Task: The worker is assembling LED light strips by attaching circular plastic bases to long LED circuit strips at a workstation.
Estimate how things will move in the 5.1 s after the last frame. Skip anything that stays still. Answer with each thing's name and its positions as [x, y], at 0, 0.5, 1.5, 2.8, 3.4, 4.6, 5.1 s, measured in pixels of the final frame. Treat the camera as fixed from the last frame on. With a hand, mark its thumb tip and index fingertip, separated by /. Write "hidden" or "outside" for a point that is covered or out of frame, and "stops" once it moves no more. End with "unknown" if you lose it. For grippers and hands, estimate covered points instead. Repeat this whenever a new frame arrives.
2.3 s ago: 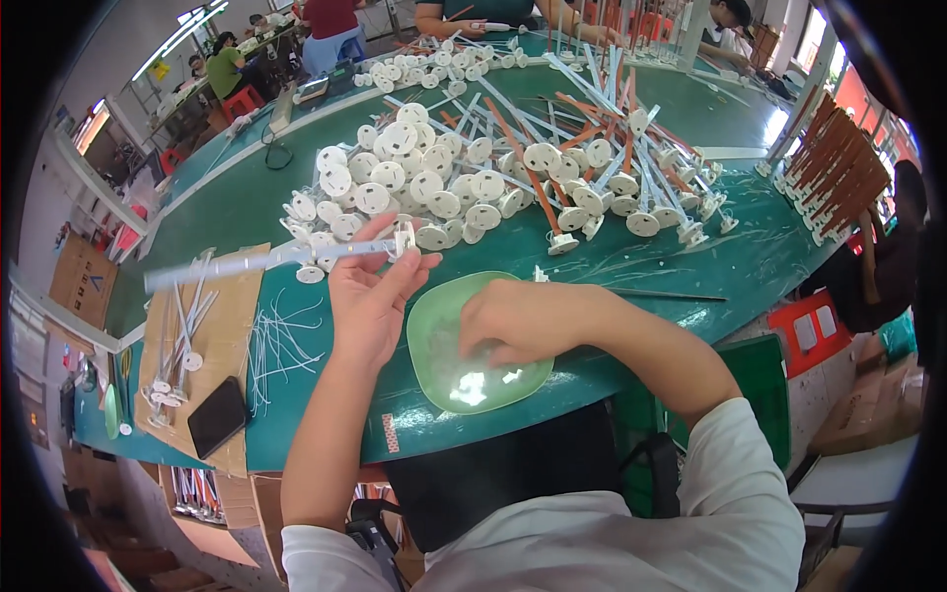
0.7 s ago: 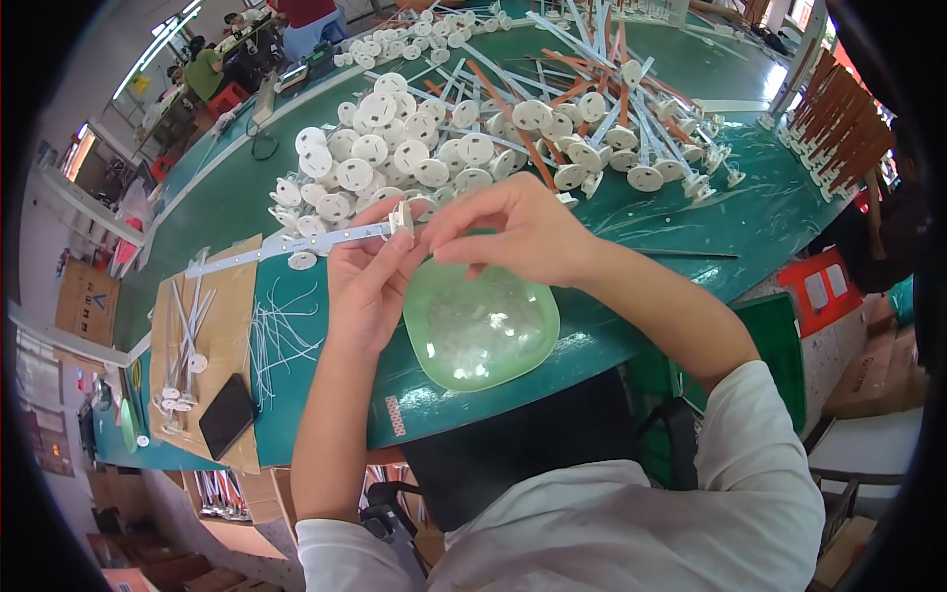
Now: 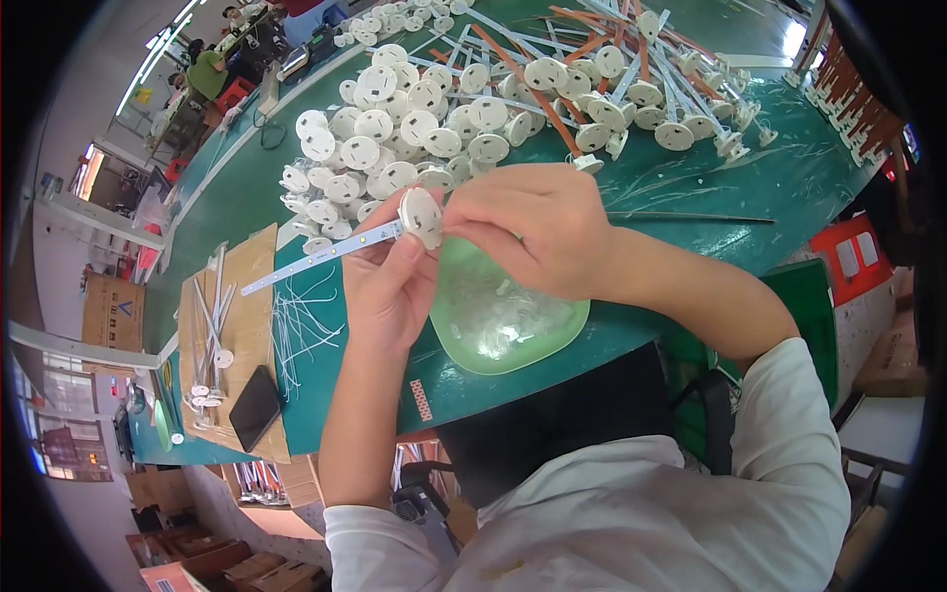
LED strip with round white base: [343, 247] [340, 227] [348, 219] [609, 184] [330, 127] [322, 112] [324, 97]
left hand: [408, 242]/[409, 181] [417, 248]/[423, 191] [397, 211]/[424, 191] [542, 281]/[531, 203] [397, 214]/[433, 182] [456, 247]/[368, 172] [441, 236]/[430, 186]
right hand: [460, 224]/[457, 215] [473, 240]/[456, 230] [464, 228]/[454, 214] [672, 180]/[668, 173] [447, 243]/[436, 235] [488, 239]/[453, 221] [486, 232]/[454, 217]

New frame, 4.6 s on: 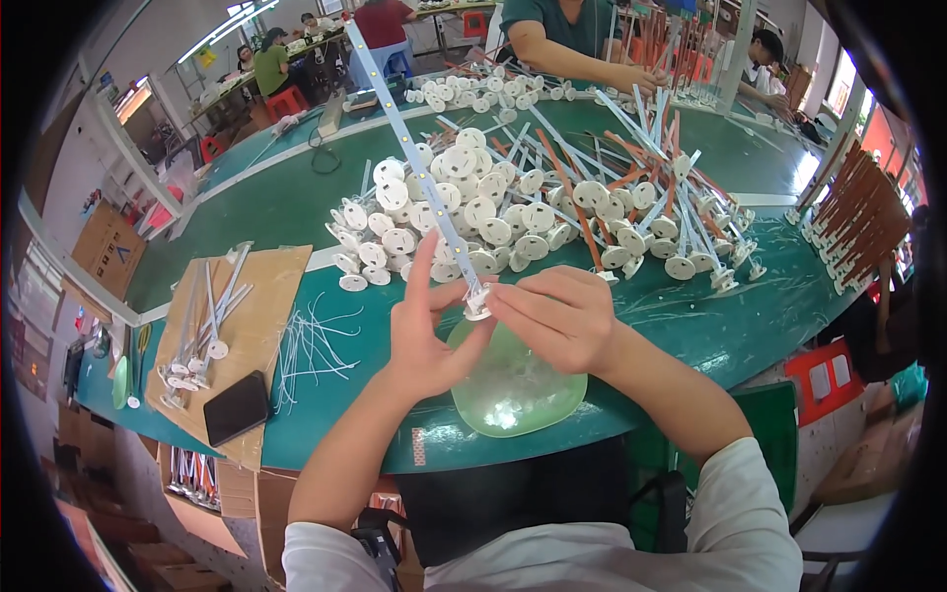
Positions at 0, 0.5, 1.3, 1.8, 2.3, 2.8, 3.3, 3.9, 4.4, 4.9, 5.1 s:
LED strip with round white base: [419, 170] [425, 158] [496, 234] [479, 270] [502, 246] [471, 221] [462, 200] [454, 189] [523, 182] [583, 173] [549, 183]
left hand: [488, 321]/[440, 236] [481, 308]/[483, 265] [501, 334]/[492, 304] [491, 344]/[483, 316] [493, 322]/[499, 289] [471, 305]/[478, 267] [469, 300]/[456, 266] [475, 309]/[459, 276] [486, 322]/[484, 296] [465, 287]/[464, 285] [464, 283]/[456, 283]
right hand: [521, 321]/[502, 299] [521, 315]/[505, 297] [501, 292]/[499, 283] [495, 303]/[499, 297] [505, 269]/[501, 275] [520, 370]/[514, 350] [523, 383]/[512, 361] [523, 386]/[506, 365] [511, 284]/[506, 264] [547, 248]/[556, 259] [542, 236]/[557, 238]

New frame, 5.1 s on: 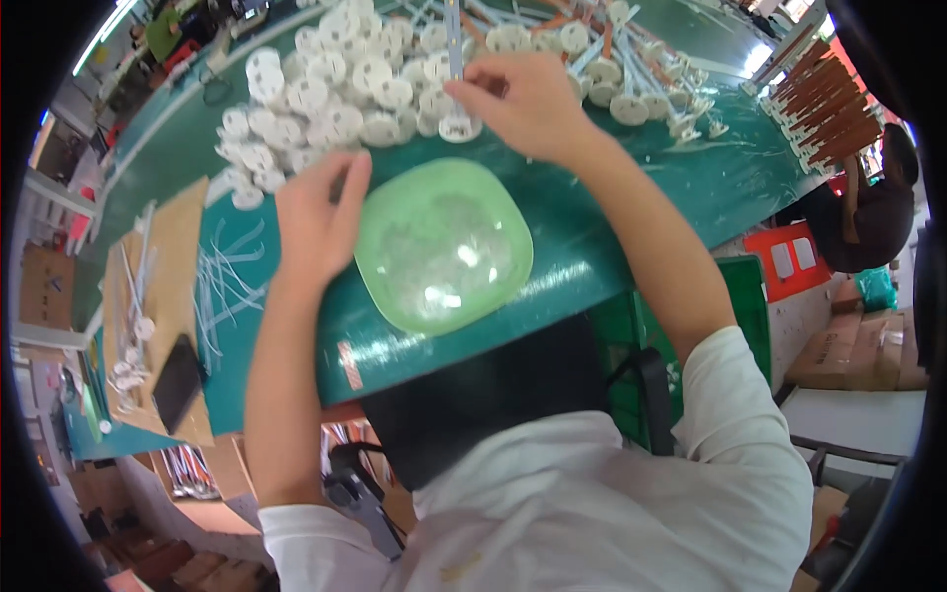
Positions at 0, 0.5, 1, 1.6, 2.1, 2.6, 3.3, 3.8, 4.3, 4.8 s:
LED strip with round white base: [453, 30] [457, 103] [460, 72] [454, 38] [409, 92] [400, 102] [404, 89] outside outside hidden
left hand: [364, 163]/[358, 167] [372, 162]/[364, 172] [371, 159]/[362, 175] [371, 167]/[365, 180] [415, 215]/[401, 186] [417, 214]/[402, 192] [421, 211]/[407, 192] [390, 198]/[369, 148] [358, 180]/[382, 173] [367, 175]/[386, 175]
right hand: [451, 89]/[472, 91] [448, 116]/[471, 113] [526, 22]/[504, 58] [438, 112]/[452, 113] [409, 166]/[416, 174] [408, 156]/[426, 160] [405, 161]/[417, 170] [470, 18]/[467, 24] outside outside

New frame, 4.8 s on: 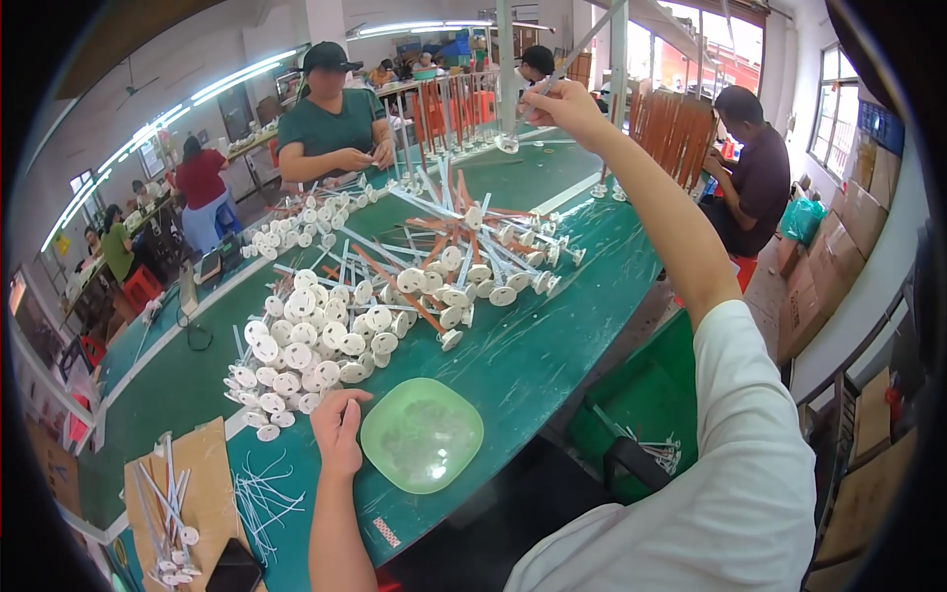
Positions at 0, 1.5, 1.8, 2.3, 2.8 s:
LED strip with round white base: [559, 74] [388, 115] [363, 141] [361, 160] [399, 134]
left hand: [355, 402]/[366, 399] [363, 402]/[371, 407] [377, 409]/[376, 403] stops
right hand: [527, 95]/[523, 98] [382, 156]/[384, 149] [363, 178]/[368, 174] [372, 201]/[376, 194] [369, 174]/[373, 174]

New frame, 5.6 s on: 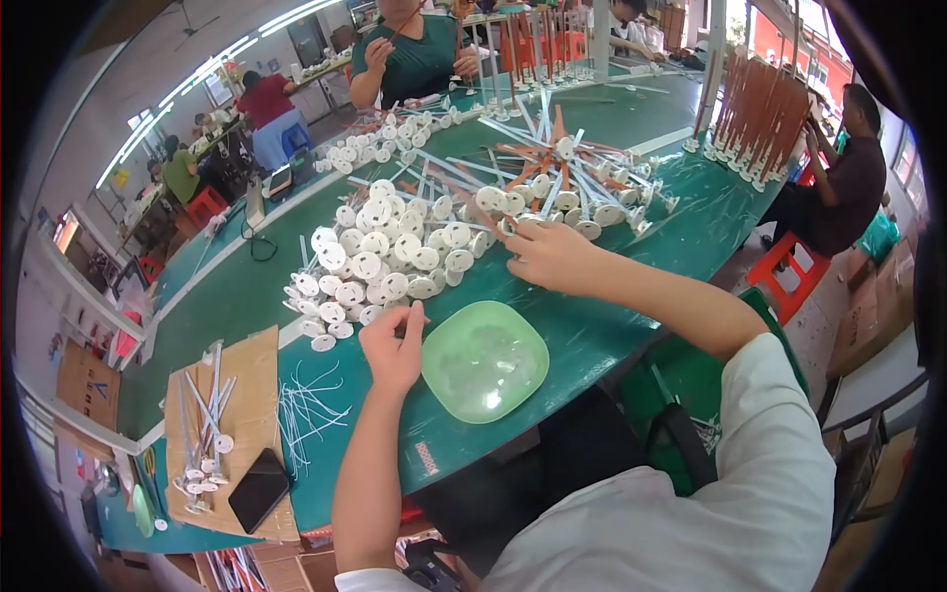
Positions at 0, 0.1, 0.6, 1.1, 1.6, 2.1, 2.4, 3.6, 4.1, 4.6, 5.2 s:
orange-backed LED strip with round white base: [476, 212] [478, 228] [394, 236] [385, 236] [372, 214] [351, 248] [333, 248] [363, 373] [358, 369] [358, 371] [351, 356]
left hand: [422, 303]/[423, 319] [417, 308]/[420, 323] [431, 325]/[434, 295] [447, 340]/[439, 308] [438, 336]/[431, 296] [425, 328]/[416, 290] [424, 327]/[411, 290] [427, 346]/[413, 306] [429, 348]/[418, 310] [444, 350]/[425, 311] [419, 338]/[414, 314]
right hand: [535, 264]/[517, 259] [533, 267]/[517, 259] [458, 313]/[451, 293] [471, 313]/[460, 307] [474, 316]/[458, 309] [492, 349]/[483, 333] [520, 384]/[507, 381] [464, 325]/[460, 318] [467, 330]/[459, 323] [469, 334]/[464, 323] [461, 333]/[459, 325]

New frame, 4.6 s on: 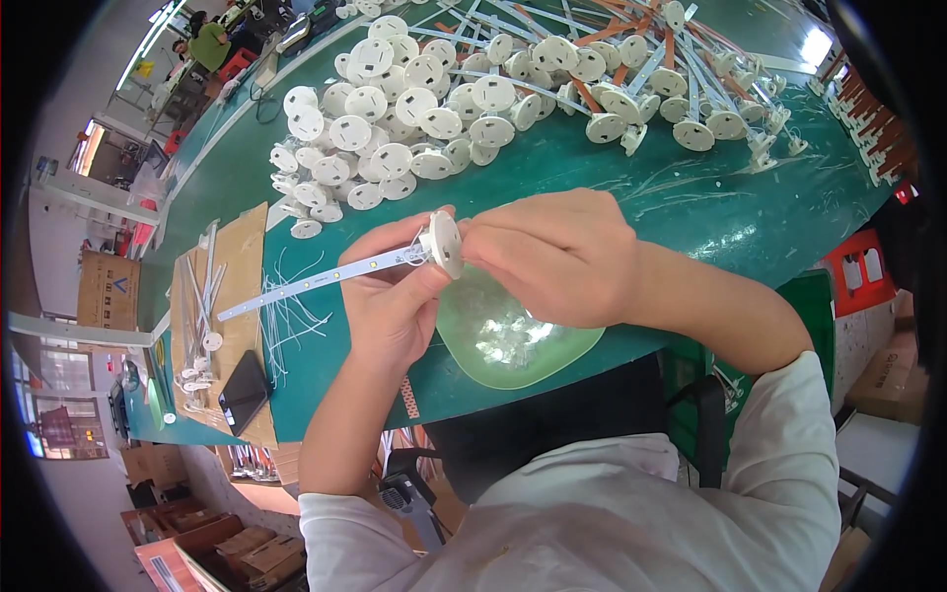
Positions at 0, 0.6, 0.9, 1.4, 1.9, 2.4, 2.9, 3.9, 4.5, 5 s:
orange-backed LED strip with round white base: [334, 277] [330, 255] [320, 254] [172, 247] [194, 300] [190, 311] stops
LED strip with round white base: hidden hidden hidden hidden hidden hidden [642, 30] [360, 132] [372, 140] [294, 155]
left hand: [438, 281]/[422, 211] [403, 256]/[404, 214] [427, 236]/[423, 211] [221, 261]/[226, 268] [189, 271]/[175, 272] [410, 204]/[405, 215] [429, 209]/[421, 224] [466, 292]/[467, 211] [451, 256]/[451, 184] [401, 201]/[388, 158]
right hand: [485, 257]/[475, 244] [469, 257]/[464, 248] [467, 235]/[462, 227] [507, 211]/[504, 203] [499, 181]/[497, 171] [644, 11]/outside [659, 37]/[633, 15] [496, 264]/[488, 254] [484, 234]/[468, 228] [492, 269]/[484, 256]

